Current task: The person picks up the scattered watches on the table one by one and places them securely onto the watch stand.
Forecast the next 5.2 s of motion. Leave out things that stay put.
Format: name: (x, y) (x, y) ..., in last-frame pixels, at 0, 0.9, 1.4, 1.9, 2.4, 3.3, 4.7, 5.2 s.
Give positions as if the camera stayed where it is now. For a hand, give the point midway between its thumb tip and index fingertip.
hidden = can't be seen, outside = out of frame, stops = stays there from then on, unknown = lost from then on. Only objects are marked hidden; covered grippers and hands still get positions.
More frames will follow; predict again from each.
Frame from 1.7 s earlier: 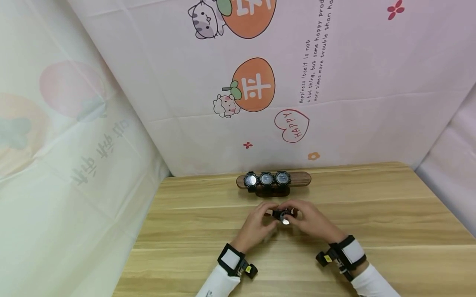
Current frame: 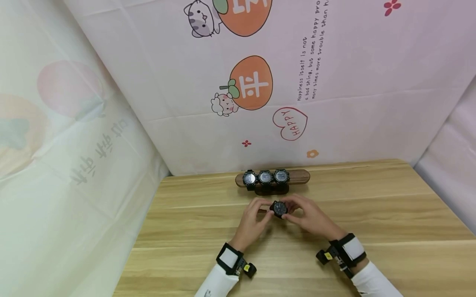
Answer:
black round-faced wristwatch: (279, 209) (279, 207) (280, 209) (280, 210) (281, 211) (284, 204) (298, 196) (303, 193)
left hand: (277, 209) (283, 209) (284, 210) (283, 210) (284, 211) (260, 198) (248, 184) (247, 182)
right hand: (286, 209) (287, 208) (288, 210) (286, 210) (287, 211) (290, 206) (302, 197) (308, 194)

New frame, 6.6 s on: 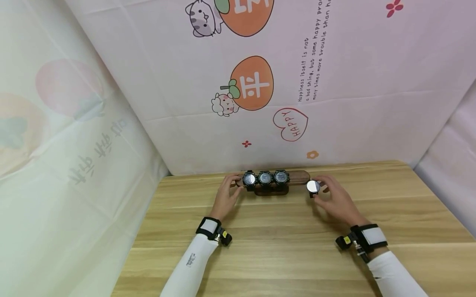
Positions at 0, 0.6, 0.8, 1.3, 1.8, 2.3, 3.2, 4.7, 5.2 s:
black round-faced wristwatch: (313, 187) (314, 184) (315, 182) (313, 179) (310, 177) (308, 178) (303, 177) (296, 176) (295, 177)
right hand: (319, 188) (320, 185) (320, 184) (319, 181) (316, 179) (314, 178) (309, 177) (302, 178) (301, 178)

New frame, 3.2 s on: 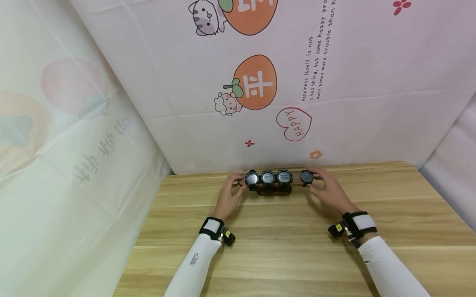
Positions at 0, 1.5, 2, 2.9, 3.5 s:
black round-faced wristwatch: (306, 177) (299, 176) stops
right hand: (313, 177) (305, 178) (304, 178) stops

